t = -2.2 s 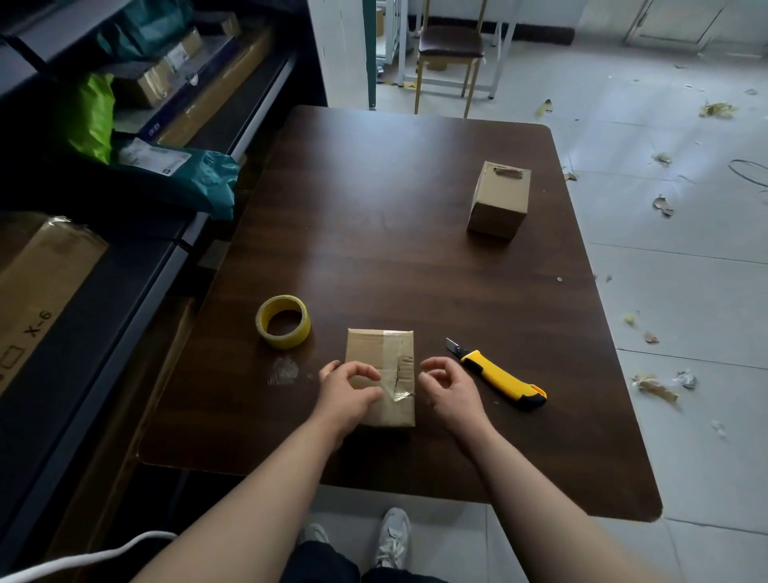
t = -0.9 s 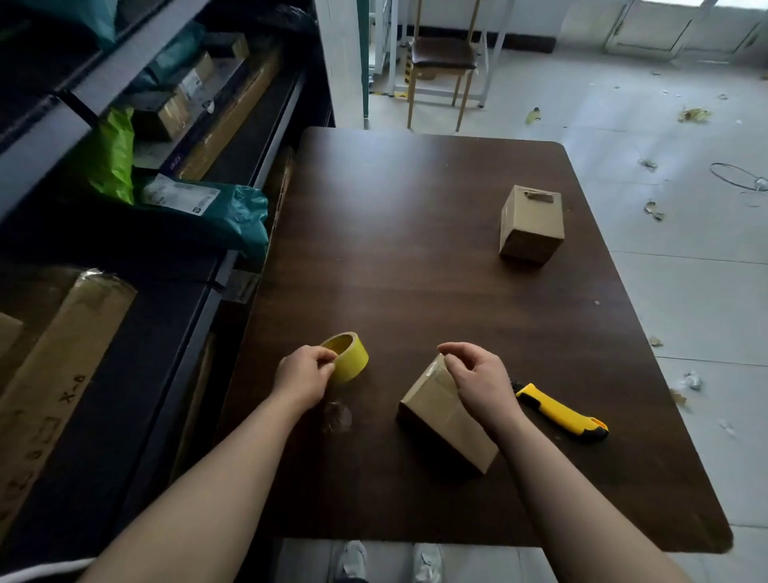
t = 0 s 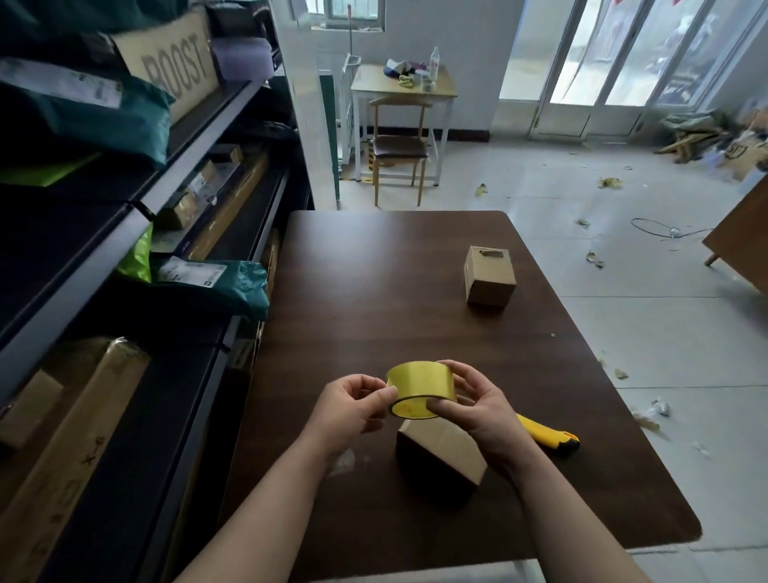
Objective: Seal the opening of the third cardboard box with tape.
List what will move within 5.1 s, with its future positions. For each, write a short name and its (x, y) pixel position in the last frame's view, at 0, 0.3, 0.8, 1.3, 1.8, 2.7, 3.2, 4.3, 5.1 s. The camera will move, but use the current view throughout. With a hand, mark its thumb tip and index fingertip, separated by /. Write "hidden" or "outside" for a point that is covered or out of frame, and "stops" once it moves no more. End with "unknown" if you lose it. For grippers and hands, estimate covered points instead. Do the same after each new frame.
yellow tape roll: (421, 389) (424, 401) (447, 405) (456, 412) (462, 426) (461, 438) (462, 436) (553, 426) (533, 445)
left hand: (396, 390)/(391, 392) (400, 405)/(393, 399) (386, 386)/(388, 385) (394, 382)/(404, 396) (409, 410)/(409, 412) (408, 415)/(408, 432) (410, 412)/(408, 431) (437, 377)/(426, 388) (433, 381)/(424, 387)
right hand: (425, 406)/(435, 363) (434, 414)/(444, 375) (462, 403)/(457, 373) (481, 429)/(466, 375) (484, 438)/(470, 386) (481, 450)/(467, 395) (478, 448)/(470, 397) (527, 434)/(534, 405) (506, 451)/(514, 422)

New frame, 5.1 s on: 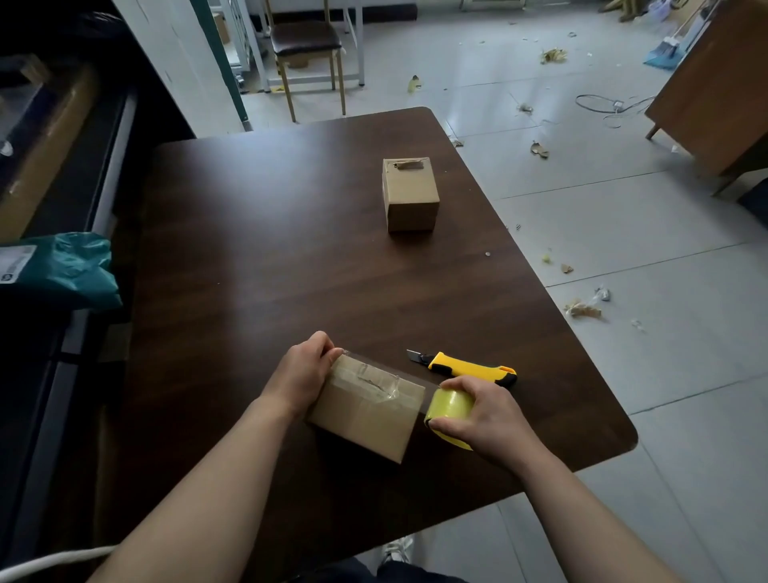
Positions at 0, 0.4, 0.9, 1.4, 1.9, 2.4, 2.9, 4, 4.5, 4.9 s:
taped cardboard box with shipping label: (367, 409) (367, 409) (367, 409) (367, 409) (370, 411) (359, 375) (358, 376) (360, 358) (381, 338) (381, 338)
yellow tape roll: (452, 417) (450, 419) (446, 420) (445, 421) (444, 425) (423, 414) (425, 419) (429, 439) (421, 433) (418, 433)
left hand: (339, 349)/(328, 359) (337, 352)/(327, 364) (335, 351)/(324, 362) (336, 352)/(325, 362) (338, 363)/(334, 357) (375, 351)/(340, 323) (383, 356)/(342, 323) (375, 398)/(362, 344) (408, 398)/(365, 396) (409, 408)/(388, 383)
right hand: (428, 420)/(438, 380) (425, 421)/(436, 382) (420, 421)/(432, 382) (420, 422)/(431, 382) (420, 426)/(431, 389) (402, 418)/(415, 376) (408, 425)/(421, 379) (409, 442)/(429, 400) (425, 401)/(420, 405) (464, 387)/(466, 357)

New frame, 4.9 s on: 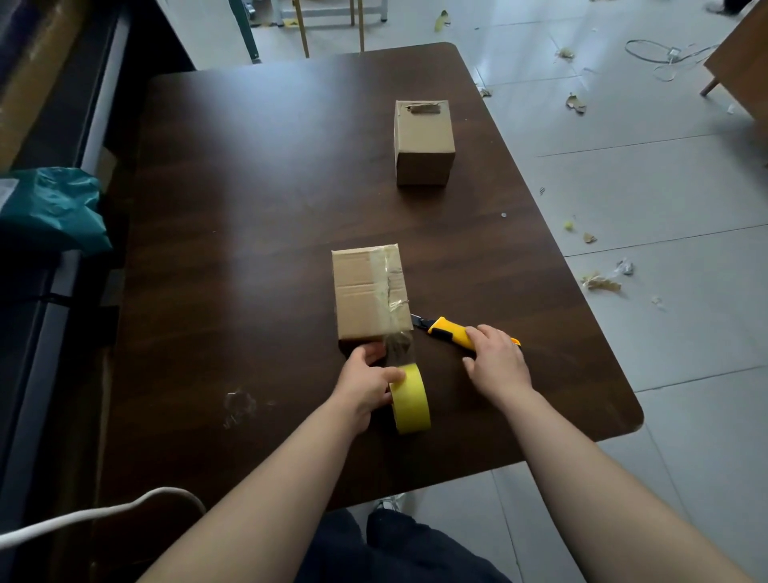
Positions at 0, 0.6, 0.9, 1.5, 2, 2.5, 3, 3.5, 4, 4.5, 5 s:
taped cardboard box with shipping label: (372, 296) (372, 296) (372, 296) (372, 296) (382, 296) (372, 298) (368, 303) (372, 328) (371, 335) (377, 330) (378, 332)
yellow tape roll: (409, 398) (400, 395) (391, 396) (380, 395) (354, 399) (289, 338) (260, 349) (251, 358) stops
yellow and black utility knife: (466, 337) (474, 344) (470, 354) (475, 353) (505, 385) stops
left hand: (403, 372)/(384, 345) (399, 356)/(395, 351) (393, 348)/(393, 348) (392, 350)/(382, 354) (361, 351)/(353, 358) (304, 330)/(291, 321) (312, 344)/(312, 319) (338, 316)/(318, 317) (369, 346)/(366, 302) (357, 340)/(343, 298) (358, 342)/(345, 300)
right hand: (463, 355)/(468, 324) (460, 341)/(468, 344) (450, 346)/(465, 350) (473, 366)/(482, 350) (393, 340)/(395, 309) (432, 330)/(402, 302) (377, 343)/(411, 304) (407, 368)/(407, 291) (378, 337)/(376, 299) (442, 336)/(441, 304) (436, 352)/(438, 323)

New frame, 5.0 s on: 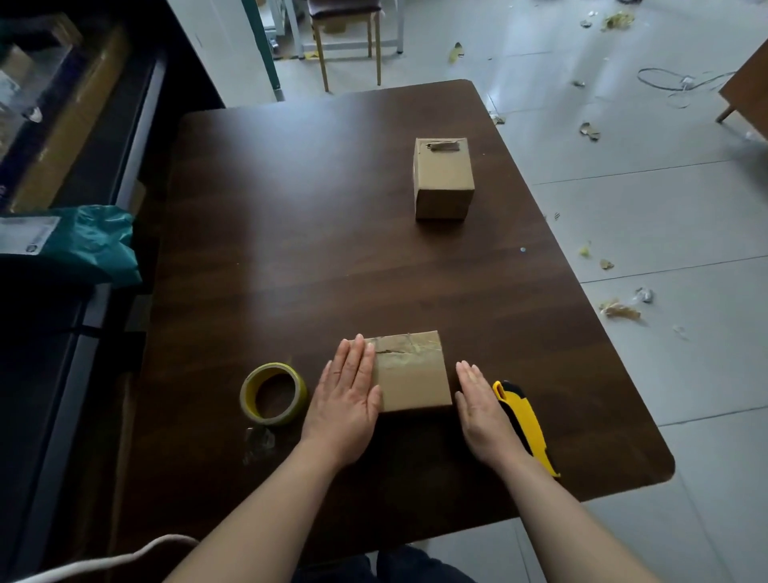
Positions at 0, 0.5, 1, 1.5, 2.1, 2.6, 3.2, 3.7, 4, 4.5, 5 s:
yellow tape roll: (274, 394) (274, 394) (274, 394) (274, 394) (306, 336) (304, 342) (309, 354) (332, 374) (376, 375) (466, 345) (483, 350)
left hand: (379, 382)/(366, 339) (376, 383)/(369, 342) (377, 366)/(336, 338) (333, 358)/(307, 338) (315, 353)/(316, 340) (263, 289)/(272, 324) (284, 341)/(277, 346) (283, 326)/(284, 339) (319, 307)/(313, 323) (332, 312)/(331, 328) (333, 331)/(333, 343)
right hand: (456, 391)/(458, 360) (411, 366)/(417, 326) (422, 358)/(443, 325) (422, 345)/(444, 325) (348, 329)/(348, 322) (317, 356)/(314, 333) (313, 371)/(309, 347) (334, 355)/(342, 364) (371, 334)/(382, 356) (446, 323)/(461, 331) (456, 329)/(476, 338)

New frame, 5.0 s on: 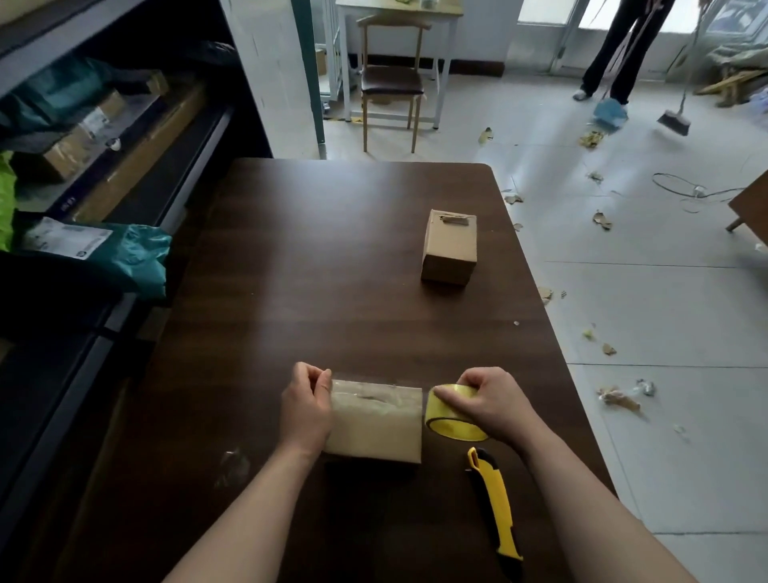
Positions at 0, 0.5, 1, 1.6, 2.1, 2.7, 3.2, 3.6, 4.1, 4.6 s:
taped cardboard box with shipping label: (374, 422) (374, 422) (374, 422) (374, 422) (374, 422) (376, 423) (373, 422) (424, 393) (401, 398) (376, 401)
yellow tape roll: (457, 412) (454, 412) (460, 417) (458, 420) (448, 421) (446, 423) (449, 426) (469, 367) (452, 380) (456, 384)
left hand: (324, 371)/(322, 382) (318, 377)/(316, 389) (318, 381)/(314, 391) (322, 383)/(318, 394) (315, 379)/(312, 372) (342, 392)/(326, 371) (399, 468)/(418, 374) (422, 442)/(402, 349) (394, 448)/(375, 356) (359, 446)/(339, 355)
right hand: (436, 388)/(454, 400) (441, 392)/(447, 397) (439, 397)/(445, 399) (437, 399)/(443, 399) (425, 403)/(435, 401) (427, 403)/(435, 402) (430, 405)/(438, 408) (455, 333)/(471, 358) (428, 343)/(466, 369) (430, 360)/(450, 371)

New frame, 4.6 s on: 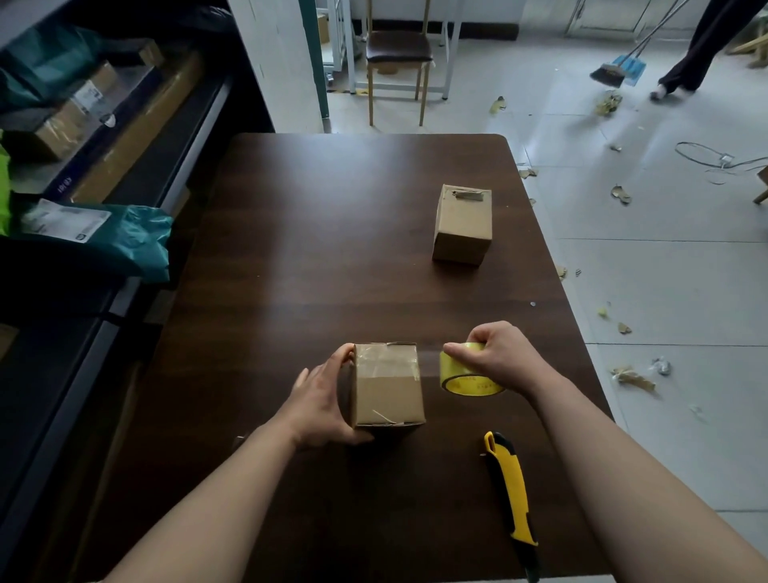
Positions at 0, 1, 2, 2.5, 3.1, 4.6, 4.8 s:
taped cardboard box with shipping label: (388, 386) (373, 389) (389, 394) (384, 396) (385, 404) (423, 377) (405, 381)
yellow tape roll: (472, 369) (430, 387) (419, 372) (451, 371) (457, 385) (497, 354) (475, 356)
left hand: (371, 432)/(349, 339) (399, 430)/(404, 331) (349, 447)/(340, 354) (345, 448)/(338, 361) (346, 457)/(341, 368) (420, 423)/(410, 331) (397, 429)/(388, 336)
right hand: (444, 344)/(465, 356) (408, 369)/(424, 374) (403, 349)/(427, 366) (426, 350)/(452, 363) (428, 369)/(454, 376) (470, 330)/(485, 341) (450, 334)/(468, 344)

